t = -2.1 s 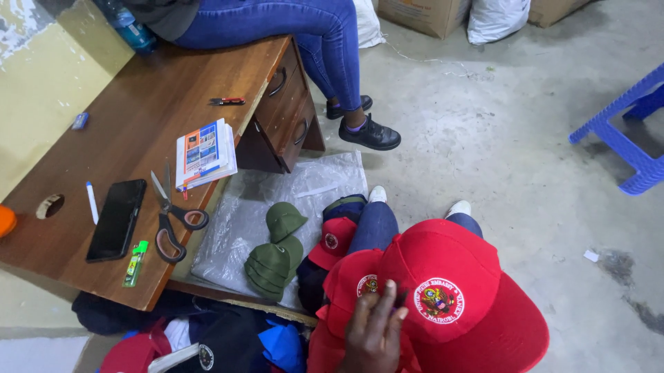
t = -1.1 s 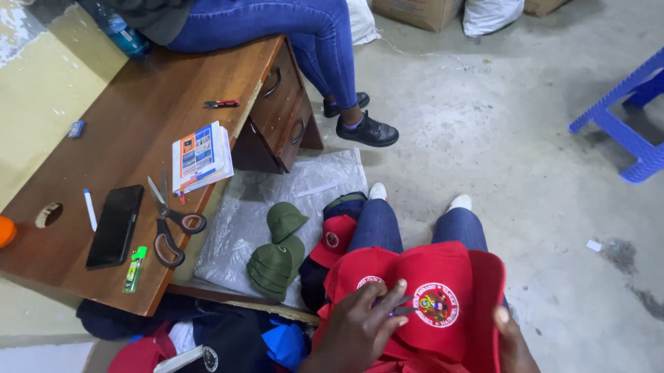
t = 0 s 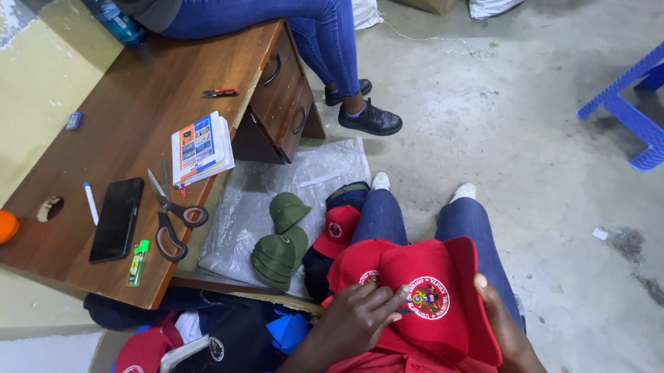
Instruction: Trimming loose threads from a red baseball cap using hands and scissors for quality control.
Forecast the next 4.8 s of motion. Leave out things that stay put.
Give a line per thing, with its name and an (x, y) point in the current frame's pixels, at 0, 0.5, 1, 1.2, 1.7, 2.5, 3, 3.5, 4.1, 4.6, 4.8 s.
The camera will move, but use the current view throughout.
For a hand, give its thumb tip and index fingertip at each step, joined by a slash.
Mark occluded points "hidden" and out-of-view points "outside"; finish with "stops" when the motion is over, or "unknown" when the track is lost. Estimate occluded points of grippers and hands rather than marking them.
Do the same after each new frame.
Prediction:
red baseball cap with round emblem: (438, 296) (438, 296) (438, 293) (440, 294) (440, 293) (441, 294) (438, 293) (452, 286) (429, 296) stops
purple thread snips: (400, 305) (400, 305) (374, 308) (379, 316) (384, 307) (380, 307) (394, 304) (374, 299) (395, 302) stops
left hand: (396, 316)/(406, 291) (395, 313)/(405, 291) (401, 314)/(391, 282) (406, 312)/(396, 298) (399, 307)/(394, 303) (391, 317)/(393, 310) (408, 310)/(416, 315) (389, 304)/(387, 304) (388, 313)/(392, 280) (389, 315)/(392, 288) (392, 316)/(393, 288)
right hand: (481, 277)/(450, 275) (482, 276)/(448, 275) (486, 278)/(451, 272) (488, 272)/(453, 268) (490, 276)/(452, 278) (491, 272)/(452, 273) (487, 273)/(453, 268) (494, 280)/(468, 265) (484, 282)/(454, 272) (488, 276)/(459, 267) (488, 276)/(459, 266)

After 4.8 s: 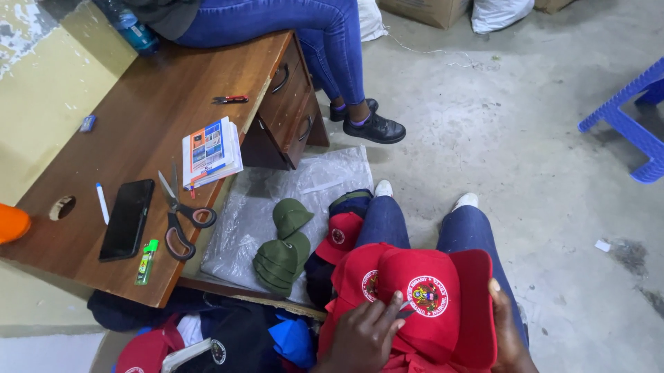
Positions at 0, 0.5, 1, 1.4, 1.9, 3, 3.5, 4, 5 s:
left hand: (397, 321)/(399, 294) (399, 316)/(404, 291) (398, 315)/(401, 293) (400, 317)/(402, 292) (408, 322)/(409, 295) (409, 324)/(410, 297) (406, 322)/(413, 301) stops
right hand: (493, 285)/(464, 274) (503, 284)/(474, 278) (500, 288)/(470, 281) (499, 287)/(469, 277) (495, 291)/(466, 281) (496, 291)/(463, 277) (494, 293)/(461, 282) (498, 300)/(459, 286) (503, 294)/(465, 279)

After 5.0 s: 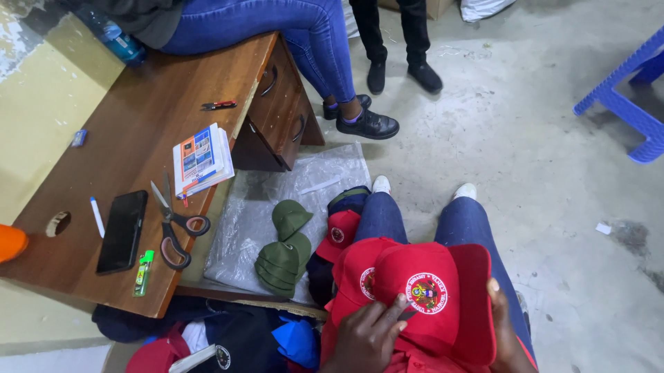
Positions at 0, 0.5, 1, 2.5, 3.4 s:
right hand: (493, 283)/(457, 269) (495, 282)/(459, 270) (495, 277)/(464, 275) (496, 274)/(469, 277) (488, 289)/(456, 279)

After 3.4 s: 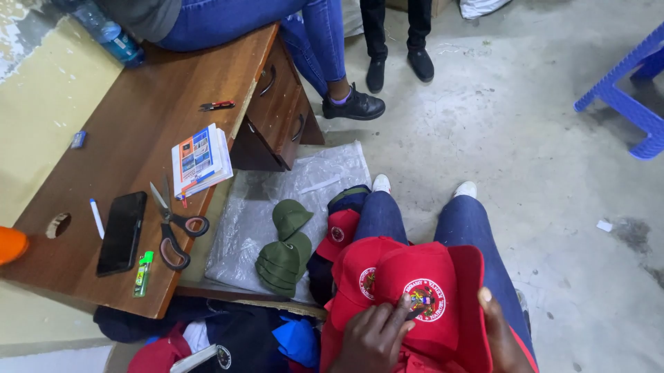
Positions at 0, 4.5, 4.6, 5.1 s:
red baseball cap with round emblem: (432, 300) (447, 293) stops
right hand: (488, 290)/(456, 280) (504, 314)/(476, 282) stops

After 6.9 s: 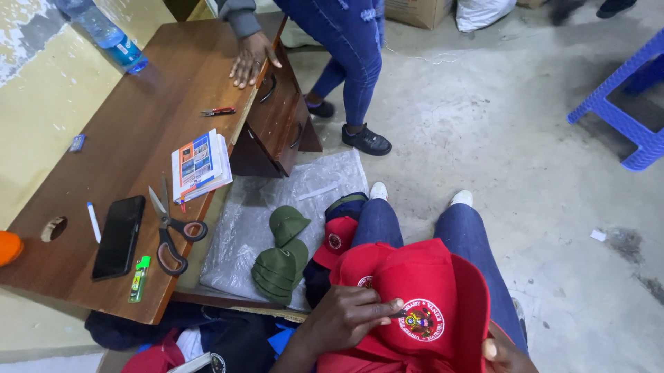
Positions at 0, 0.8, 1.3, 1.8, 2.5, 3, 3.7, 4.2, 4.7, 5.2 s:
red baseball cap with round emblem: (431, 304) hidden hidden (428, 308) (433, 304) (436, 299) (430, 297) (441, 295) (451, 293) (460, 291)
purple thread snips: (397, 313) (392, 317) (394, 314) (397, 315) (400, 312) (413, 318) (411, 311) (393, 302) (388, 306) (352, 293)
left hand: (385, 319)/(400, 303) (378, 321)/(396, 311) (383, 319)/(400, 306) (384, 319)/(400, 312) (389, 317)/(405, 304) (404, 329)/(413, 307) (399, 323)/(408, 301) (393, 313)/(389, 285) (387, 313)/(392, 284) (346, 281)/(360, 265)

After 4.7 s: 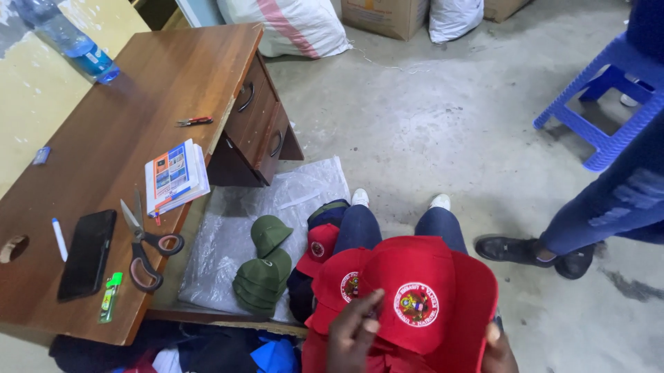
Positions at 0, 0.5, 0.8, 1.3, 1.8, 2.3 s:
red baseball cap with round emblem: (433, 295) (441, 293) (441, 293) (442, 292) (444, 282) (430, 311)
purple thread snips: (372, 311) (337, 300) (337, 300) (338, 300) (352, 305) (368, 321)
left hand: (372, 317)/(376, 289) (330, 288)/(344, 271) (331, 289)/(345, 272) (334, 289)/(347, 272) (359, 302)/(363, 278) (391, 324)/(384, 303)

